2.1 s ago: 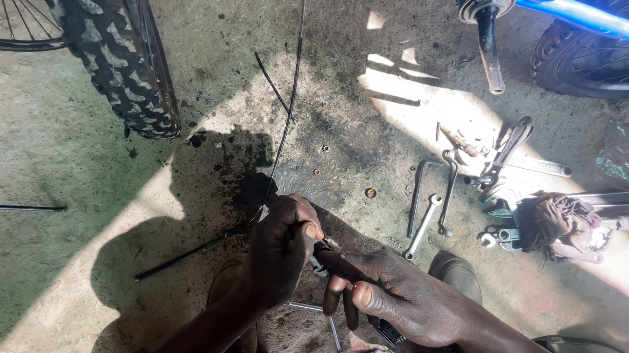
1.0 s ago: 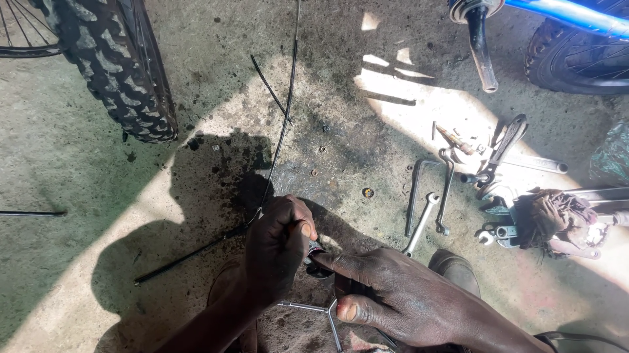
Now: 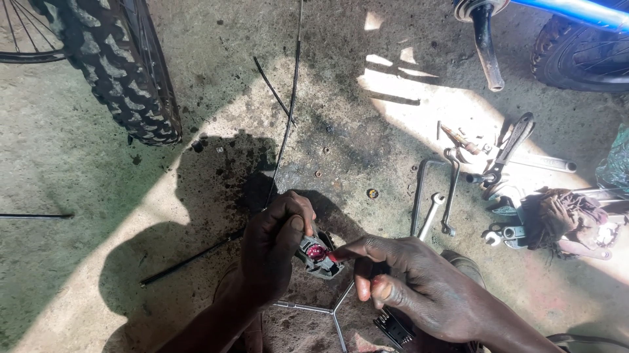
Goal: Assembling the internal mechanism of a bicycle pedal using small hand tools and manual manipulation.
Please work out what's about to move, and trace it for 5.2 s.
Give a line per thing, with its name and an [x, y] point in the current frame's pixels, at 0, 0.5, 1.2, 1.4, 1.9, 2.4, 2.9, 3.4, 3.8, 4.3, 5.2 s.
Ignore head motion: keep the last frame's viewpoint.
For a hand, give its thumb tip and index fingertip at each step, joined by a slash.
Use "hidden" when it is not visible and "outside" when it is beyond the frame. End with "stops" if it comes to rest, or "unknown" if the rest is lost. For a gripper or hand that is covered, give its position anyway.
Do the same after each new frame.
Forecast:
left hand: [304, 225]/[304, 237] [313, 229]/[311, 242] [316, 236]/[314, 247] [314, 238]/[313, 247] [315, 235]/[312, 246] [312, 234]/[309, 244] [301, 230]/[301, 237] [300, 223]/[303, 234] [310, 233]/[309, 244] [306, 232]/[307, 241] [314, 231]/[314, 242]
right hand: [373, 281]/[337, 269] [360, 304]/[322, 265] [335, 331]/[315, 266] [333, 336]/[313, 267] [335, 339]/[317, 268] [332, 335]/[317, 268] [364, 310]/[338, 271] [360, 319]/[330, 268] [352, 330]/[316, 272] [360, 322]/[315, 275] [345, 334]/[325, 264]

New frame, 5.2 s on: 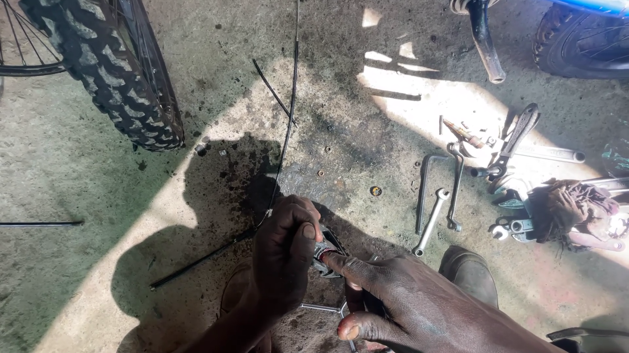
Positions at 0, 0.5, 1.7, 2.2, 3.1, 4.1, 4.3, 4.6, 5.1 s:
right hand: [344, 331]/[326, 263] [383, 283]/[348, 256] [344, 332]/[326, 264] [343, 336]/[320, 268] [375, 301]/[343, 265] [344, 331]/[333, 266] [348, 322]/[329, 267] [347, 313]/[322, 270] [357, 314]/[331, 272]

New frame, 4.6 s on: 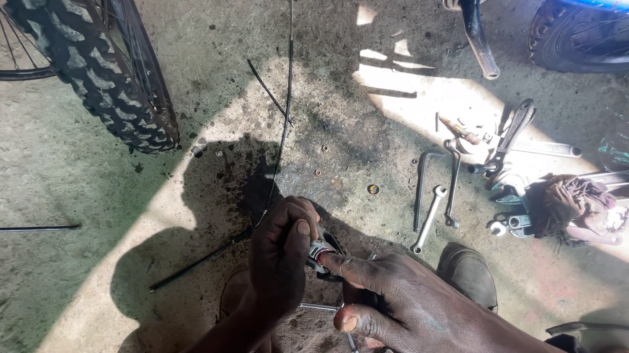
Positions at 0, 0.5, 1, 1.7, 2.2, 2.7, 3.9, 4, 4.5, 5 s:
grey bicycle pedal: [323, 256] [324, 259] [319, 263] [316, 269] [317, 280] [322, 285] [323, 285] [324, 285] [316, 240] [318, 260]
left hand: [308, 230]/[308, 239] [308, 230]/[308, 241] [302, 221]/[310, 231] [310, 221]/[323, 244] [319, 227]/[327, 256] [326, 236]/[323, 259] [331, 225]/[328, 257] [332, 225]/[327, 256] [287, 219]/[306, 216] [333, 287]/[331, 246]
right hand: [343, 313]/[319, 270] [353, 313]/[328, 271] [373, 290]/[332, 263] [342, 326]/[334, 278] [383, 311]/[338, 285] [353, 311]/[333, 282] [362, 303]/[326, 294] [358, 299]/[331, 291] [407, 234]/[386, 225] [416, 197]/[412, 184]

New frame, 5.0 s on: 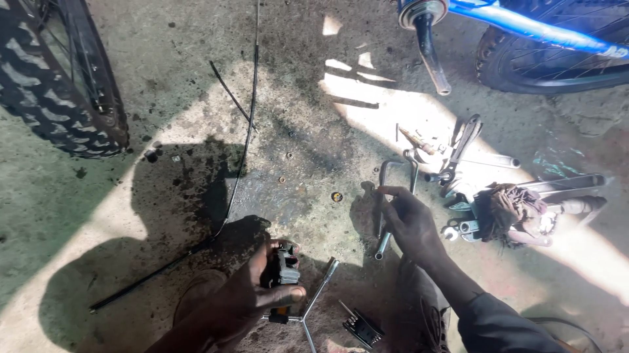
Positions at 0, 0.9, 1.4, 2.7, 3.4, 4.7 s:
grey bicycle pedal: [283, 272] [279, 254] [281, 253] [273, 245] [293, 260] [297, 265]
left hand: [298, 298]/[297, 256] [301, 282]/[287, 233] [300, 286]/[292, 235] [304, 282]/[275, 214] [321, 293]/[292, 219] [312, 294]/[299, 228]
right hand: [380, 205]/[376, 192] [329, 205]/[330, 170] [327, 176]/[319, 170] [355, 206]/[343, 192] [331, 279]/[307, 259] [329, 294]/[302, 274]

